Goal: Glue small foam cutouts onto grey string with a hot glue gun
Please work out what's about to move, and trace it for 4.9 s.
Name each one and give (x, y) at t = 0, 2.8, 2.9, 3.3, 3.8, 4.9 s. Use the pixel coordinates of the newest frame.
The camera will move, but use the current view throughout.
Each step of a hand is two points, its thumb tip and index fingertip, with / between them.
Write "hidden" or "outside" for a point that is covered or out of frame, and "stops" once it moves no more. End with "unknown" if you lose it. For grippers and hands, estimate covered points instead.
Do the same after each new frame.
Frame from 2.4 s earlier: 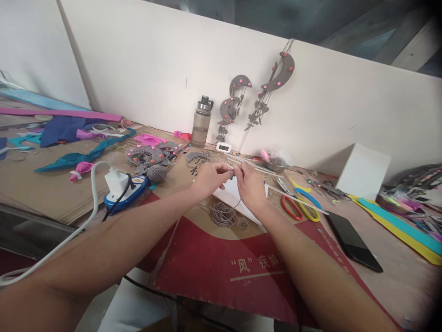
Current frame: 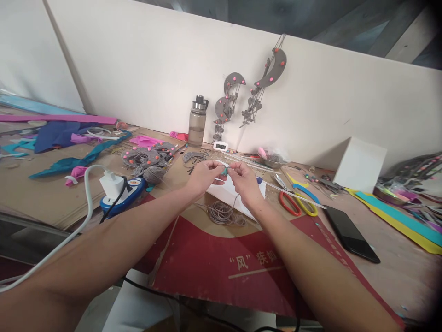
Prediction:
blue hot glue gun: (260, 181) hidden (262, 157) (259, 152) (244, 165) (243, 166)
small teal foam cutout: (225, 172) (215, 162) (214, 163) (213, 162) (214, 158) (217, 158)
left hand: (227, 167)/(224, 170) (216, 160)/(212, 162) (215, 160)/(211, 162) (215, 159)/(209, 161) (215, 155)/(210, 158) (218, 156)/(213, 159)

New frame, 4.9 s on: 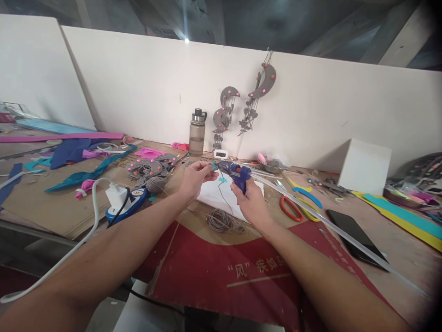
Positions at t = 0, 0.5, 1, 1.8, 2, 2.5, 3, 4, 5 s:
blue hot glue gun: (238, 173) (238, 175) (240, 174) (240, 173) (249, 168) (255, 182) (260, 189) stops
small teal foam cutout: (215, 167) (214, 167) (214, 167) (213, 166) (211, 167) (218, 170) (226, 175) (233, 179) (232, 180)
left hand: (215, 165)/(211, 167) (215, 165)/(210, 167) (215, 165)/(210, 168) (212, 164)/(209, 168) (211, 165)/(208, 168) (218, 169)/(215, 170) (225, 177)/(224, 177) (232, 180)/(229, 181) (233, 180)/(228, 182)
right hand: (233, 184)/(234, 182) (232, 185)/(234, 184) (233, 184)/(234, 184) (234, 183)/(234, 182) (243, 176)/(243, 176) (249, 187)/(260, 192) (229, 187)/(238, 179) (235, 180)/(236, 186) (234, 182)/(238, 188)

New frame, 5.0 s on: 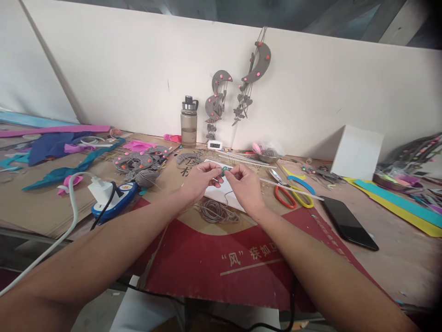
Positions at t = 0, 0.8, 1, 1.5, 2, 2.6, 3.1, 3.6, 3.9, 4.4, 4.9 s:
blue hot glue gun: (254, 178) (254, 178) (254, 178) (254, 178) (254, 178) (254, 178) (244, 175) (251, 158) (238, 158) (230, 163) (228, 165)
small teal foam cutout: (224, 171) (226, 172) (228, 173) (223, 174) (224, 175) (221, 176) (212, 168) (210, 165) stops
left hand: (225, 170)/(221, 173) (227, 173)/(225, 174) (229, 175)/(228, 174) (225, 173)/(223, 176) (225, 176)/(223, 178) (223, 175)/(221, 177) (213, 165)/(209, 166) (211, 163)/(207, 165) (206, 162)/(204, 165) stops
right hand: (227, 172)/(231, 179) (229, 173)/(228, 173) (231, 172)/(230, 174) (226, 175)/(225, 175) (228, 175)/(227, 178) (225, 174)/(224, 179) (244, 182)/(251, 185) (246, 171)/(246, 170) (234, 173)/(237, 163) (229, 177)/(229, 165) (226, 179)/(229, 163)

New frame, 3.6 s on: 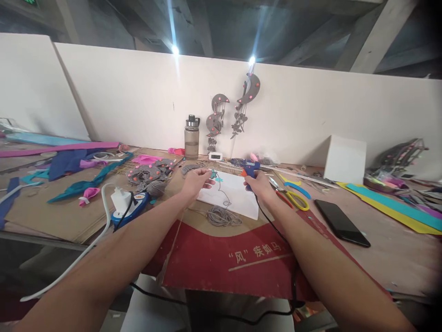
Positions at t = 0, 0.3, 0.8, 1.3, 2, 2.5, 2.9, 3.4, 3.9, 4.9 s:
blue hot glue gun: (250, 167) (238, 167) (232, 172) (230, 173) (230, 174) (230, 174) (245, 171) (248, 177) (252, 184) (247, 164)
small teal foam cutout: (213, 174) (210, 172) (210, 173) (210, 173) (210, 173) (210, 173) (209, 172) (220, 176) (223, 178) (209, 170)
left hand: (214, 173)/(211, 174) (210, 172)/(208, 174) (210, 171)/(208, 174) (211, 171)/(208, 174) (210, 172)/(207, 175) (210, 172)/(207, 175) (209, 169)/(206, 173) (218, 176)/(218, 177) (222, 177)/(221, 180) (209, 168)/(207, 170)
right hand: (246, 179)/(246, 177) (236, 180)/(238, 172) (231, 184)/(231, 174) (229, 186)/(230, 172) (230, 185)/(231, 175) (230, 186)/(230, 177) (242, 179)/(241, 181) (231, 181)/(234, 178) (227, 181)/(228, 183) (241, 174)/(243, 171)

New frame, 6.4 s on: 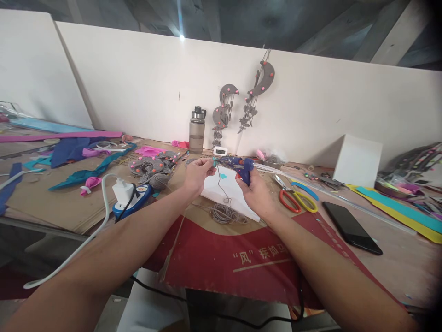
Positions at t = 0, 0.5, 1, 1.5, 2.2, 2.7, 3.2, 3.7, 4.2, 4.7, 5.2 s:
blue hot glue gun: (242, 166) (241, 167) (248, 164) (247, 179) (260, 187) stops
small teal foam cutout: (215, 163) (215, 163) (212, 160) (219, 163) (223, 163) (226, 167) (228, 171) (228, 171) (227, 169) stops
left hand: (216, 160)/(213, 163) (216, 160)/(213, 164) (212, 159)/(209, 162) (219, 162)/(215, 165) (222, 164)/(219, 166) (228, 168)/(224, 169) (229, 170)/(227, 169) (228, 172)/(226, 172) (226, 173)/(223, 174) (231, 171)/(227, 172) (224, 169)/(221, 169)
right hand: (240, 178)/(240, 167) (240, 179)/(239, 169) (244, 175)/(244, 166) (250, 183)/(255, 184) (225, 167)/(229, 163) (231, 167)/(229, 166) (231, 168)/(229, 171) (231, 169)/(229, 174) (229, 171)/(228, 173) (230, 170)/(229, 173) (229, 172)/(230, 167)

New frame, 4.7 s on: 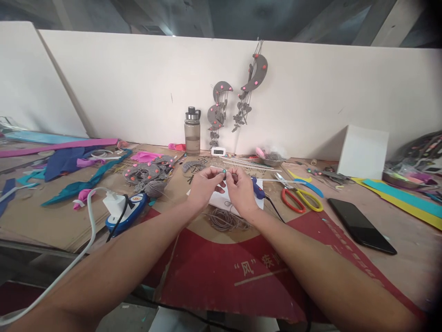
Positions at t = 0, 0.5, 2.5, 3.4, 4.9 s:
blue hot glue gun: (257, 188) (257, 188) hidden (229, 167) (228, 168)
small teal foam cutout: (224, 172) (221, 170) (213, 171) (209, 171) (209, 172)
left hand: (228, 175)/(224, 176) (220, 172)/(218, 173) (214, 172)/(211, 173) (210, 170)/(207, 172) (210, 171)/(208, 172)

